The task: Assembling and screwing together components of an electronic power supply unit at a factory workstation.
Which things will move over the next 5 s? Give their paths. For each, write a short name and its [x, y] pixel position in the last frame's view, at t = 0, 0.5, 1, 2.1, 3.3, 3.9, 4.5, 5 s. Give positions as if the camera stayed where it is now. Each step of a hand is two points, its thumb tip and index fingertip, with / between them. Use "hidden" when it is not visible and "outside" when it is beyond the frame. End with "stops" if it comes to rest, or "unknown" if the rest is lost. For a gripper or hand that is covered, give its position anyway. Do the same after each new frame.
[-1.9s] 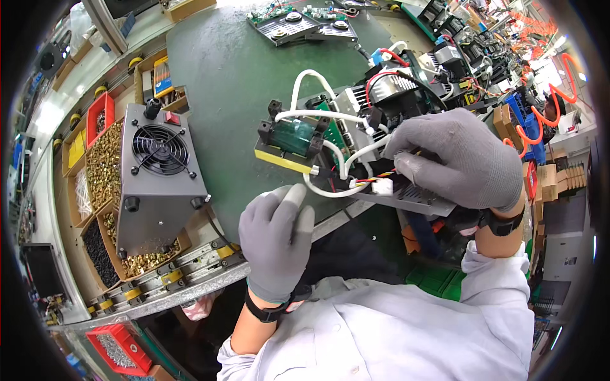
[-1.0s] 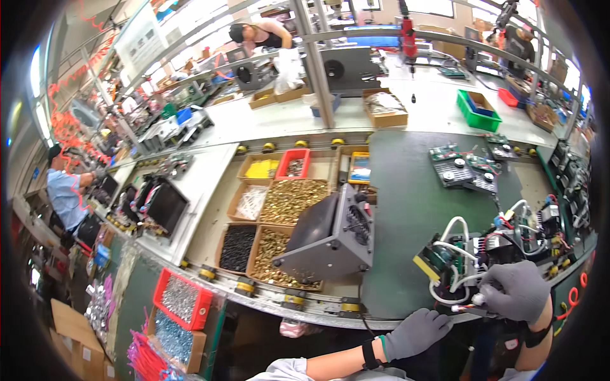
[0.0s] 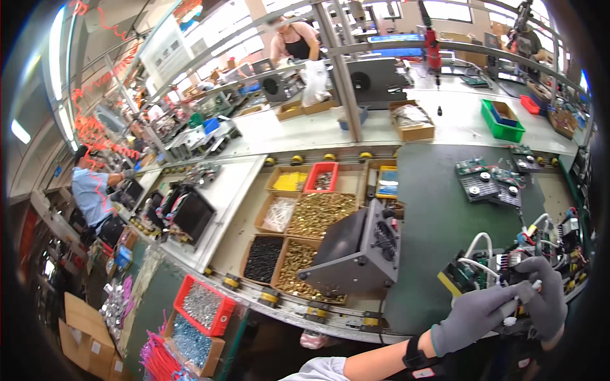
power supply chassis with heatsinks and wires: [508, 271] [509, 271] [508, 274] [512, 271] [519, 274] [517, 270] [526, 269] [529, 269]
left hand: [509, 307]/[514, 290] [505, 303]/[504, 293] [481, 313]/[482, 300] [503, 300]/[508, 278] [505, 287]/[504, 279] [504, 288]/[506, 278] [516, 288]/[518, 288] [524, 281]/[523, 282]
right hand: [521, 291]/[525, 276] [514, 303]/[527, 283] [514, 298]/[522, 289] [513, 298]/[515, 292] [523, 319]/[521, 303] [535, 325]/[530, 319] [536, 312]/[534, 306] [543, 295]/[539, 282]

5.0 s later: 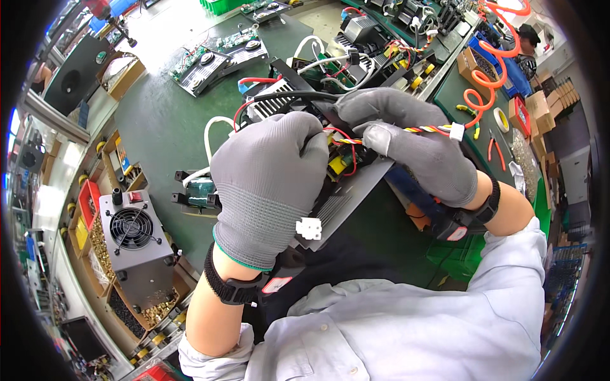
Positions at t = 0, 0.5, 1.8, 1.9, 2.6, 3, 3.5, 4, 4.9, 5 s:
power supply chassis with heatsinks and wires: [310, 114] [299, 119] [293, 120] [293, 120] [305, 111] [306, 112] [301, 115] [278, 152] [283, 201] [283, 201]
left hand: [314, 133]/[314, 135] [311, 151]/[306, 143] [314, 156]/[312, 150] [312, 154]/[309, 147] [302, 142]/[299, 134] [309, 142]/[308, 135] [323, 145]/[319, 134] [277, 196]/[293, 184] [307, 234]/[301, 214] [315, 242]/[306, 220]
right hand: [371, 129]/[346, 116] [343, 145]/[333, 133] [344, 140]/[327, 120] [344, 134]/[328, 111] [348, 115]/[324, 85] [350, 117]/[326, 89] [351, 116]/[328, 90] [346, 112]/[352, 103] [271, 148]/[257, 100] [274, 156]/[246, 105]

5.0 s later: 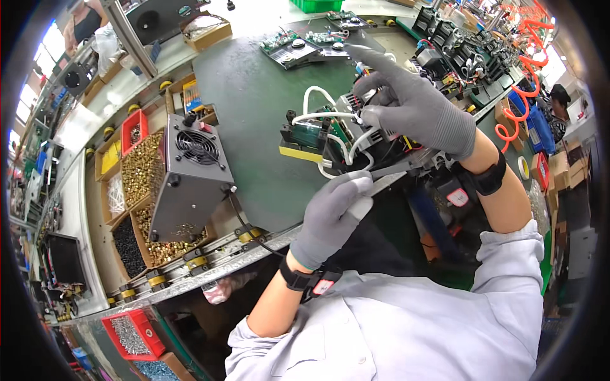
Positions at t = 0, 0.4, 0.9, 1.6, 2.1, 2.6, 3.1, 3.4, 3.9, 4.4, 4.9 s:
power supply chassis with heatsinks and wires: [381, 138] [381, 138] [381, 138] [381, 138] [381, 138] [407, 146] [384, 126] [391, 132] [383, 108] stops
green transformer with yellow plate: [305, 138] [305, 138] [327, 123] [309, 107] [310, 117] [394, 135] [331, 106] [356, 111] [397, 139] [400, 131] [406, 139]
left hand: [369, 205]/[368, 182] [311, 176]/[278, 154] [342, 143]/[300, 98] [295, 121]/[306, 94] [335, 136]/[294, 99] [362, 143]/[396, 83] [329, 131]/[302, 76] [348, 128]/[337, 70] [366, 157]/[395, 115] [365, 159]/[393, 135] [373, 166]/[400, 135]
right hand: [370, 115]/[353, 79] [368, 123]/[349, 110] [368, 101]/[357, 94] [362, 121]/[331, 91] [383, 117]/[352, 98] [435, 157]/[430, 157] [401, 125]/[404, 125] [387, 115]/[415, 110] [428, 122]/[431, 109] [436, 134]/[441, 107] [437, 131]/[444, 110]

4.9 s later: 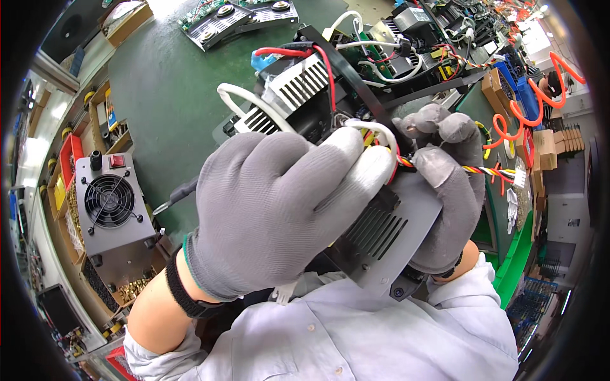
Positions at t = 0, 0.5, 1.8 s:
power supply chassis with heatsinks and wires: [334, 133] [337, 131] [293, 65]
green transformer with yellow plate: [374, 181] [374, 182] [257, 82]
left hand: [320, 212]/[364, 167] [324, 205]/[365, 168] [270, 167]/[208, 121]
right hand: [427, 160]/[443, 126] [430, 154]/[447, 136] [441, 144]/[455, 107]

